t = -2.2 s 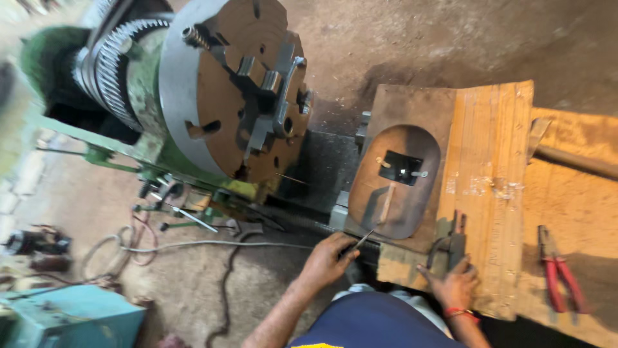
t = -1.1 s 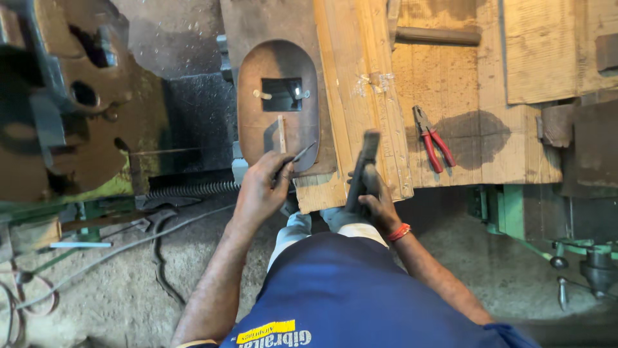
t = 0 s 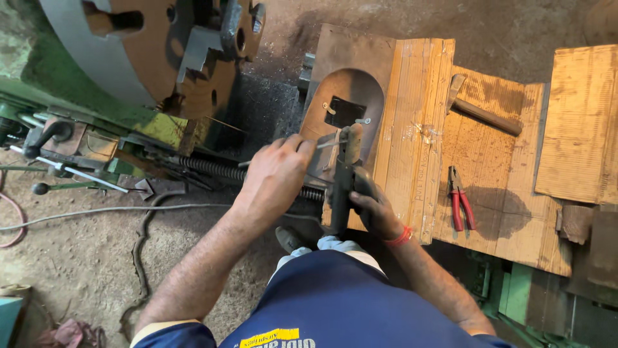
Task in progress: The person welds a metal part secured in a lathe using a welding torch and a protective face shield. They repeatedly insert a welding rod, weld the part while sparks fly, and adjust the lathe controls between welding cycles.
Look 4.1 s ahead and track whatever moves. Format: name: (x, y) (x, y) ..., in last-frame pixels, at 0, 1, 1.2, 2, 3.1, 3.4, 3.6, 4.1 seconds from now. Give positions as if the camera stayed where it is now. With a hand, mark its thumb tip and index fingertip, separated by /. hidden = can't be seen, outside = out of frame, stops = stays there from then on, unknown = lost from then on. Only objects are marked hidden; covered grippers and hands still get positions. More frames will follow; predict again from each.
dark handheld welding shield: (343, 118) (343, 118) (343, 118) (343, 118) (343, 118) (343, 118) (343, 118) (328, 120)
black electrode holder: (343, 179) (357, 173) (361, 178) (501, 74) (388, 75) (402, 70) (413, 72) (401, 63)
thin welding rod: (314, 147) (311, 139) (311, 131) outside (326, 25) (341, 13) (353, 10) (331, 8)
round lathe chuck: (159, 53) (159, 53) (159, 53) (159, 53) (146, 11) (150, 8) outside outside
left hand: (296, 166)/(306, 152) (313, 153)/(326, 139) (323, 141)/(329, 128) (264, 79)/(261, 72) (127, 34)/(23, 10) (185, 68)/(151, 55) (334, 147)/(322, 133) (328, 135)/(322, 145)
right hand: (353, 199)/(337, 172) (348, 200)/(349, 175) (353, 232)/(356, 177) (479, 138)/(497, 77) (379, 130)/(404, 65) (389, 123)/(420, 60) (399, 123)/(428, 58) (398, 124)/(417, 50)

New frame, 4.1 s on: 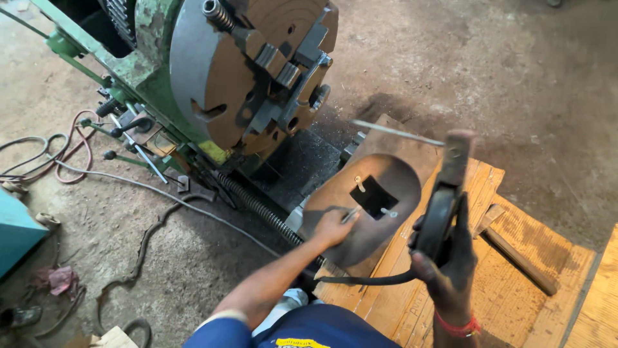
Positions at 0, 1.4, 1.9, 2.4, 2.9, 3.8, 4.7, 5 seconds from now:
dark handheld welding shield: (362, 208) (283, 145) (324, 151) (331, 150) (333, 148) (331, 148) (332, 150) (336, 151)
left hand: (358, 217)/(349, 221) (281, 216)/(292, 223) (302, 227)/(307, 233) stops
right hand: (416, 256)/(462, 198) (334, 205)/(358, 160) (341, 210)/(367, 168) (341, 213)/(365, 170) (341, 214)/(365, 172) (343, 214)/(366, 174) (343, 210)/(366, 171) (342, 208)/(366, 170)

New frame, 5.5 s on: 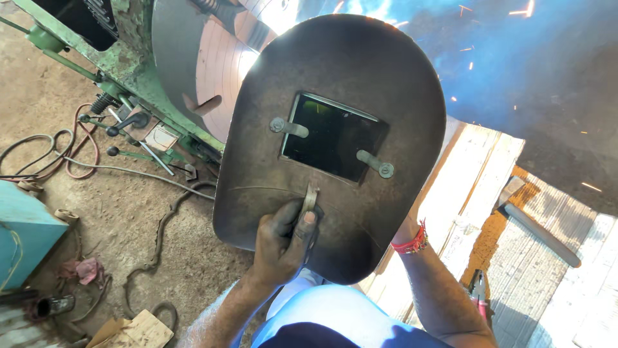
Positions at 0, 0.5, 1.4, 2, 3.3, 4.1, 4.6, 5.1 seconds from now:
dark handheld welding shield: (326, 153) (326, 153) (206, 125) (271, 131) (331, 159) stops
black electrode holder: hidden hidden (378, 139) (377, 175) hidden hidden hidden hidden
left hand: (312, 214)/(318, 223) (311, 214)/(318, 220) (233, 197)/(253, 197) (279, 207)/(291, 207) (312, 222)/(315, 221) (309, 224)/(309, 223) stops
right hand: (356, 188)/(378, 145) (357, 188)/(378, 147) (348, 187)/(392, 131) (350, 190)/(375, 145) (390, 186)/(363, 168) (383, 186)/(367, 161) (384, 186)/(370, 160) (386, 188)/(373, 161)

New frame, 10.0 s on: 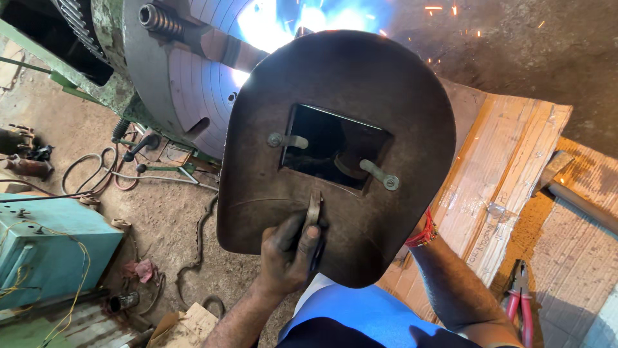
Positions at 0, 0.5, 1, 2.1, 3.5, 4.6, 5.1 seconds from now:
dark handheld welding shield: (332, 160) (331, 160) (332, 161) (337, 164) (339, 165) (341, 165) (345, 166)

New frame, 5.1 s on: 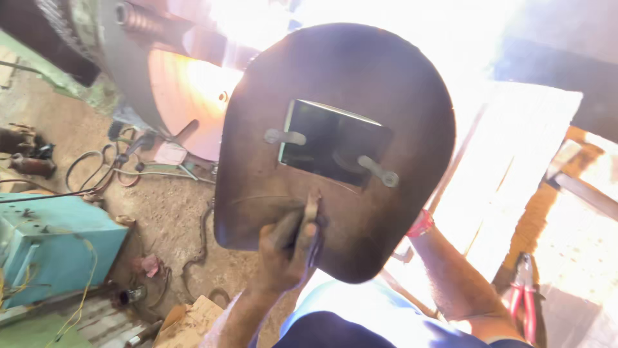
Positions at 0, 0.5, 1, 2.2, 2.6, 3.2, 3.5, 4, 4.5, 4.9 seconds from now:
dark handheld welding shield: (330, 155) (380, 168) (396, 174) (383, 178) (383, 178) (405, 169) (363, 180) (184, 191) (187, 162) (299, 170)
black electrode holder: hidden (492, 227) (456, 189) (422, 169) (457, 162) (445, 154) (464, 120) (348, 110) hidden hidden
thin welding rod: hidden (509, 173) (436, 116) (378, 91) (415, 54) (387, 55) (418, 16) (302, 64) hidden hidden
round lathe chuck: (183, 60) (183, 60) (183, 60) (196, 45) (125, 71) stops
left hand: (313, 225)/(316, 219) (379, 185)/(371, 177) (384, 211)/(375, 206) (202, 105)/(145, 81) (326, 163)/(330, 156) (412, 183)/(402, 182) (354, 202)/(353, 198) (232, 236)/(247, 226) (243, 220)/(261, 211) (301, 239)/(307, 225)
right hand: (378, 176)/(377, 147) (490, 231)/(498, 221) (448, 218)/(468, 169) (419, 219)/(441, 143) (458, 228)/(448, 150) (455, 223)/(441, 146) (445, 174)/(467, 106) (331, 161)/(357, 99) unknown

